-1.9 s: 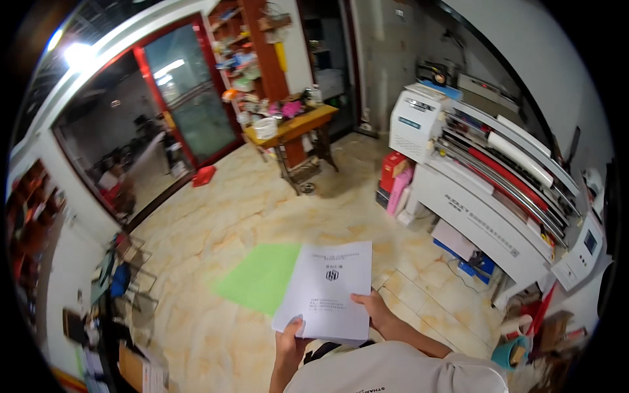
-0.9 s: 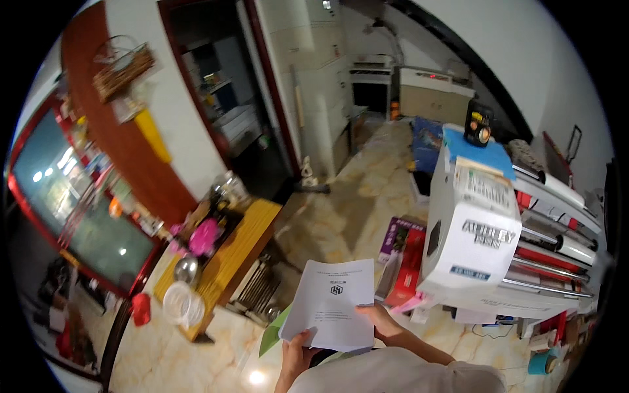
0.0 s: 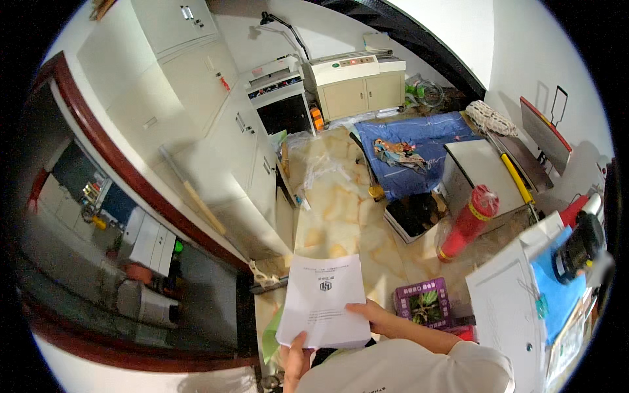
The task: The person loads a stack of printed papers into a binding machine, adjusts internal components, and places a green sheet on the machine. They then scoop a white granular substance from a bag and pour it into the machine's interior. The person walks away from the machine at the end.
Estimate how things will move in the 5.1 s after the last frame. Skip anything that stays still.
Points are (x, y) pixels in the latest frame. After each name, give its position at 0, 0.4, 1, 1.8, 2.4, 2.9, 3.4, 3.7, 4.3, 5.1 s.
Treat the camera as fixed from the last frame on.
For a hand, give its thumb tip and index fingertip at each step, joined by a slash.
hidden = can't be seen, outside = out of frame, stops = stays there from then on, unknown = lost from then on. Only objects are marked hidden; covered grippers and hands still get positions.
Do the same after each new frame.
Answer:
stack of printed white papers: (324, 301) (332, 175) (323, 112) (391, 109) (383, 131) (379, 83) (352, 65) (342, 72) (335, 65) (335, 65)
green cover sheet: (271, 336) (310, 213) (295, 171) (409, 129) (418, 164) stops
left hand: (304, 334)/(297, 324) (313, 193)/(314, 193) (311, 119)/(313, 122) (349, 111)/(351, 113) (317, 103)/(317, 105) (311, 65)/(311, 66) (302, 66)/(303, 66) (311, 73)/(312, 73) (306, 84)/(306, 84) (309, 77)/(308, 77)
right hand: (347, 306)/(343, 301) (346, 198)/(345, 204) (332, 121)/(335, 127) (388, 116)/(390, 121) (385, 129)/(383, 135) (377, 84)/(378, 90) (358, 67)/(361, 71) (350, 70)/(352, 74) (341, 62)/(346, 67) (341, 63)/(345, 67)

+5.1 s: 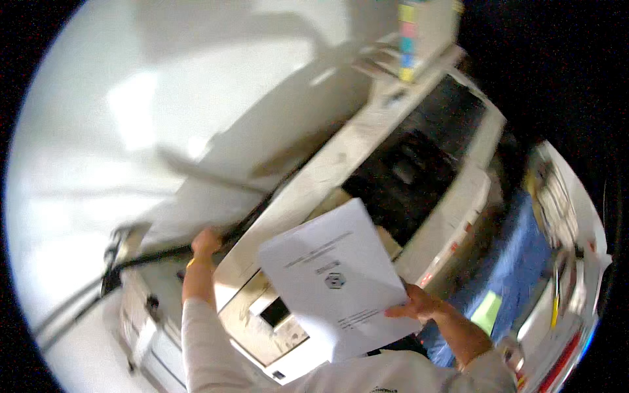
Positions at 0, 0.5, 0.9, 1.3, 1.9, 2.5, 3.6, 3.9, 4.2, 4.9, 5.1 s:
stack of printed white papers: (334, 280) (348, 275) (328, 293) outside outside outside outside stops
left hand: (217, 242)/(212, 239) (229, 250)/(214, 239) (183, 392)/outside outside outside outside outside/(269, 383) stops
right hand: (386, 317)/(381, 279) (391, 301)/(389, 280) (397, 316)/(387, 294) outside/(295, 384) outside outside/(138, 386) (528, 229)/(531, 216) (529, 229)/(533, 216) (526, 228)/(530, 217) (509, 243)/(507, 239) (510, 243)/(508, 241)

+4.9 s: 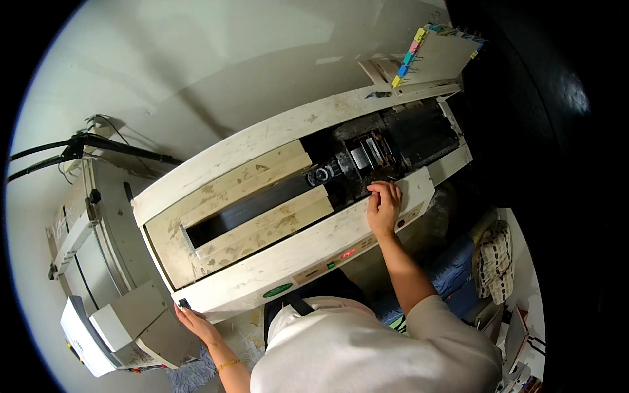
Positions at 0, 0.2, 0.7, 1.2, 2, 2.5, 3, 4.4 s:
left hand: (183, 309)/(177, 300) (183, 308)/(177, 300) (184, 308)/(178, 300) (185, 309)/(180, 300) (187, 309)/(181, 300) (188, 310)/(183, 300) (212, 269)/(209, 258) (281, 203)/(282, 203)
right hand: (376, 192)/(373, 188) (376, 192)/(374, 189) (377, 192)/(374, 190) (295, 186)/(298, 186) (284, 201)/(292, 188) (293, 196)/(301, 184) (298, 199)/(301, 197) (297, 197)/(297, 193)

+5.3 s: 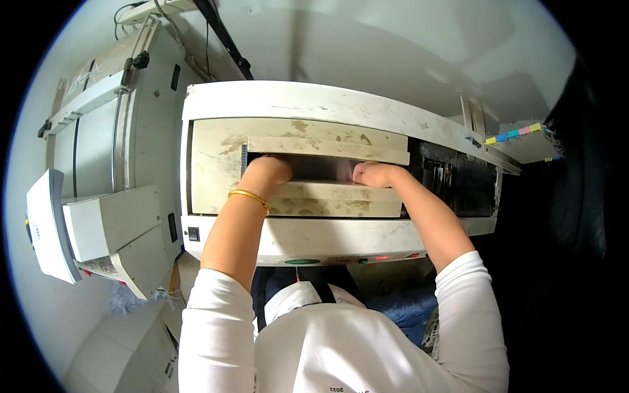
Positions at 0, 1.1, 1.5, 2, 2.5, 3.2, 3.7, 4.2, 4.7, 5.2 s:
left hand: (278, 171)/(281, 167) (361, 182)/(355, 182) (333, 177)/(328, 177) (238, 136)/(242, 124) (301, 135)/(311, 120) (339, 140)/(350, 133) (338, 136)/(355, 126) (340, 137)/(356, 128) (345, 135)/(356, 127) (335, 132)/(347, 124)
right hand: (355, 179)/(355, 184) (424, 184)/(416, 177) (441, 207)/(443, 202) (443, 202)/(443, 197) stops

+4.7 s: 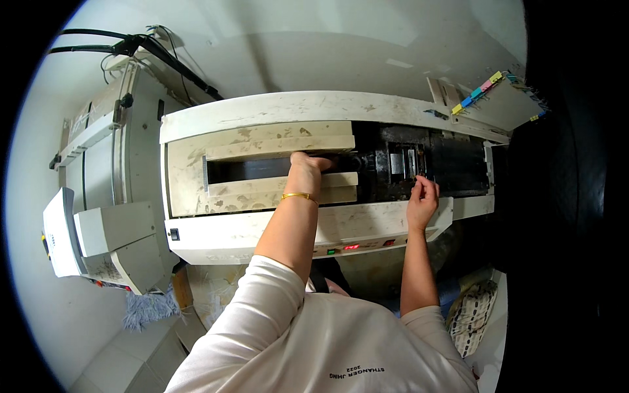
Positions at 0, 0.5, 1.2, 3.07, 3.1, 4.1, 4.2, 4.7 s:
left hand: (302, 135)/(314, 126) (295, 135)/(307, 126) (301, 134)/(307, 126) (265, 148)/(286, 152) (264, 147)/(286, 152) (240, 172)/(250, 160) (237, 194)/(244, 179) (245, 223)/(250, 207)
right hand: (418, 182)/(418, 177) (417, 182)/(417, 177) (418, 182)/(418, 176) (315, 158)/(311, 153) (313, 156)/(308, 151) (392, 141)/(391, 138) (402, 147)/(401, 144) (401, 148)/(398, 145)

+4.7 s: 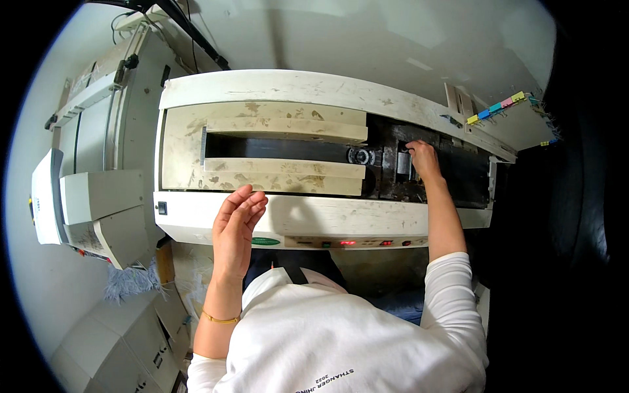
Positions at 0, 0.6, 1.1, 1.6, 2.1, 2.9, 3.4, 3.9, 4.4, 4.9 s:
stack of printed white papers: (47, 198) (47, 198) (47, 198) (48, 206) (35, 238) (251, 215) (244, 213) (253, 222) (237, 204) (251, 207)
left hand: (242, 203)/(250, 187) (260, 211)/(265, 219) (88, 276)/(88, 262) (42, 234)/(49, 215) (52, 274)/(45, 251) (198, 222)/(169, 170) (192, 225)/(179, 198) (140, 200)/(160, 184) (295, 271)/(314, 223) (250, 236)/(278, 229)
right hand: (411, 150)/(408, 146) (404, 135)/(403, 136) (108, 195)/(110, 177) (54, 182)/(76, 163) (47, 203)/(50, 170) (332, 225)/(345, 186) (324, 228)/(339, 198) (317, 218)/(329, 198) (328, 192)/(332, 178) (323, 194)/(329, 183)

